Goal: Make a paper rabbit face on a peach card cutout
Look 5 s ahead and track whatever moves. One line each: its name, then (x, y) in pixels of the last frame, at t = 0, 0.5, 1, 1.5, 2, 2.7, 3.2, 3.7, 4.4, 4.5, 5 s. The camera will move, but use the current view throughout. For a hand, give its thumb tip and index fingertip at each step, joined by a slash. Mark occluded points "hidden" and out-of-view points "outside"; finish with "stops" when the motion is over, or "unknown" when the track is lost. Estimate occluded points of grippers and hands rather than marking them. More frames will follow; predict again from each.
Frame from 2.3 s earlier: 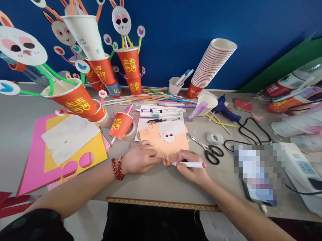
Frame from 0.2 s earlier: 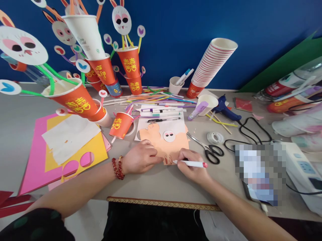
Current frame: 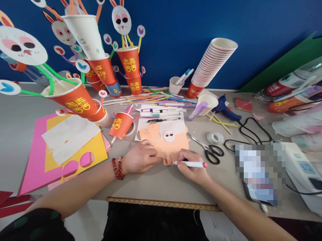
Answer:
right hand: (180, 161)/(184, 166) (181, 161)/(185, 166) (180, 160)/(183, 165) (179, 160)/(183, 165) (178, 159)/(182, 165) (179, 158)/(182, 163) (179, 159)/(182, 163) (177, 157)/(180, 158) (180, 160)/(182, 164) stops

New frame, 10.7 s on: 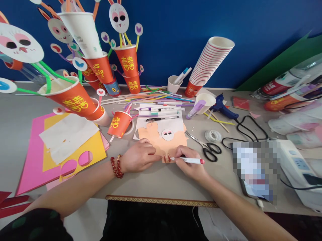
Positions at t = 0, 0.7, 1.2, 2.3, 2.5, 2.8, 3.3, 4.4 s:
white marker with red end: (188, 160) (197, 154) (194, 162) (210, 154) (196, 154) (195, 156) (169, 107) (163, 110)
red marker cap: hidden (153, 152) hidden (185, 152) (180, 155) hidden hidden hidden
left hand: (155, 158)/(160, 159) (154, 154)/(162, 146) (159, 156)/(165, 152) (189, 157)/(192, 150) (190, 159)/(186, 153) (192, 158)/(186, 155) (164, 112)/(162, 113) (153, 159)/(161, 154)
right hand: (178, 157)/(181, 162) (183, 149)/(187, 153) (182, 159)/(183, 160) (211, 148)/(200, 152) (206, 144)/(204, 154) (201, 143)/(196, 155) (203, 142)/(189, 135) (218, 151)/(215, 149)

